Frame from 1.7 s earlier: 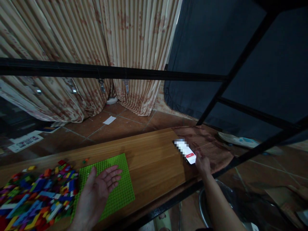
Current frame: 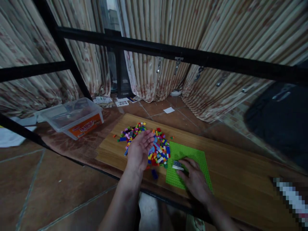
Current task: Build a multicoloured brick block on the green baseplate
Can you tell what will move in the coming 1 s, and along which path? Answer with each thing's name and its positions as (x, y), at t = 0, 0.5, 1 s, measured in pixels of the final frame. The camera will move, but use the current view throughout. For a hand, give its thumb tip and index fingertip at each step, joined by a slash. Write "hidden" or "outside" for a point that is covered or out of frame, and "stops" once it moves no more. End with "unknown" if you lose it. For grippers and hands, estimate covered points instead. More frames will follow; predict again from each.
black and white brick piece: (178, 166) (178, 166) (158, 141)
left hand: (145, 133)/(150, 133) (153, 132)/(156, 132) (191, 142)/(198, 146)
right hand: (180, 170)/(178, 162) (180, 169)/(178, 165) (159, 144)/(158, 142)

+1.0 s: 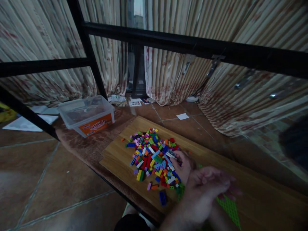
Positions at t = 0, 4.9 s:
right hand: (172, 158)/(170, 155) (166, 151)/(164, 144)

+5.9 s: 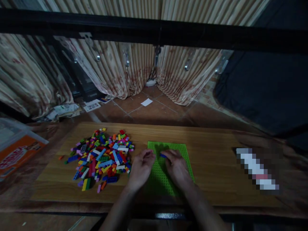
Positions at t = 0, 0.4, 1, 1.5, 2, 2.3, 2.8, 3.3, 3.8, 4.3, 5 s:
left hand: (155, 155)/(155, 153) (158, 158)/(159, 155) (157, 163)/(159, 158) (157, 163)/(158, 158) (156, 162)/(159, 158) (157, 162)/(160, 158) (158, 169)/(162, 159) (157, 164)/(163, 158) (157, 160)/(162, 158) (158, 168)/(164, 159) (158, 167)/(163, 159)
right hand: (169, 160)/(159, 154) (168, 161)/(164, 156) (169, 161)/(164, 158) stops

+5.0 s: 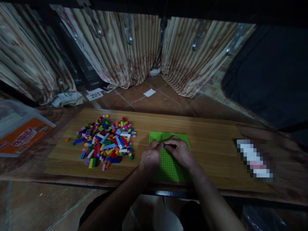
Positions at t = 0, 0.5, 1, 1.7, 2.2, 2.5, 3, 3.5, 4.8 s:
long dark blue brick: (116, 160) (116, 160) (116, 160) (116, 160) (116, 160) (116, 160) (110, 163) hidden (166, 143)
left hand: (158, 152)/(163, 145) (160, 148)/(163, 144) (162, 142)/(162, 143) (158, 141)/(159, 146) (151, 137)/(155, 140) (155, 140)/(159, 142) (151, 134)/(157, 134) (140, 133)/(146, 132) (161, 144)/(166, 139)
right hand: (166, 145)/(162, 145) (167, 142)/(165, 143) (166, 142)/(166, 142) (168, 141)/(167, 141) (163, 146)/(162, 144) (163, 146)/(162, 144) (153, 141)/(138, 142) (136, 146)/(135, 142) (170, 144)/(167, 142)

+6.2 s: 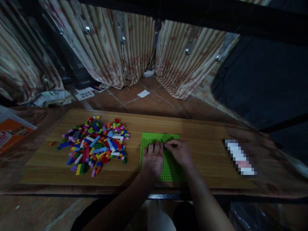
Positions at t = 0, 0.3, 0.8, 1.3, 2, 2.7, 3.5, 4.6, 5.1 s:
small blue brick: hidden hidden hidden hidden hidden (128, 141) (130, 130) (145, 143) (145, 145)
red and white brick piece: hidden hidden hidden hidden hidden (132, 144) (138, 144) hidden hidden
left hand: (158, 154)/(163, 145) (158, 155)/(162, 145) (150, 152)/(156, 136) (84, 128)/(82, 121) (91, 127)/(93, 125) (127, 145)/(133, 140) (129, 132)/(132, 130) (145, 146)/(150, 141) (143, 149)/(147, 144)
right hand: (165, 144)/(165, 145) (165, 145)/(165, 146) (173, 137)/(171, 138) (133, 152)/(131, 150) (119, 147)/(120, 142) (131, 142)/(132, 138) (141, 143)/(140, 141) (157, 141)/(155, 139) (146, 150)/(146, 141)

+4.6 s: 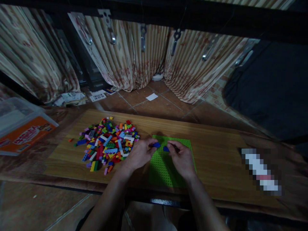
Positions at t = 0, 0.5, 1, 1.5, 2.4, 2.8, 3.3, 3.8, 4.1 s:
small blue brick: (156, 145) (156, 147) (136, 149) (132, 152) hidden hidden hidden hidden hidden
dark green brick: hidden hidden hidden (111, 147) (160, 151) (165, 153) stops
left hand: (157, 149)/(162, 144) (154, 151)/(159, 147) (131, 151)/(138, 146) (106, 151)/(115, 144) (161, 153)/(163, 148) (169, 155)/(164, 148) (161, 152)/(162, 145) (164, 156)/(165, 149) (164, 156)/(165, 155)
right hand: (169, 145)/(166, 142) (157, 152)/(157, 143) (142, 153)/(141, 148) (139, 152)/(137, 147) (179, 139)/(177, 137) (183, 142)/(179, 139) (174, 150)/(175, 148) (170, 153)/(167, 154) (171, 153)/(167, 154)

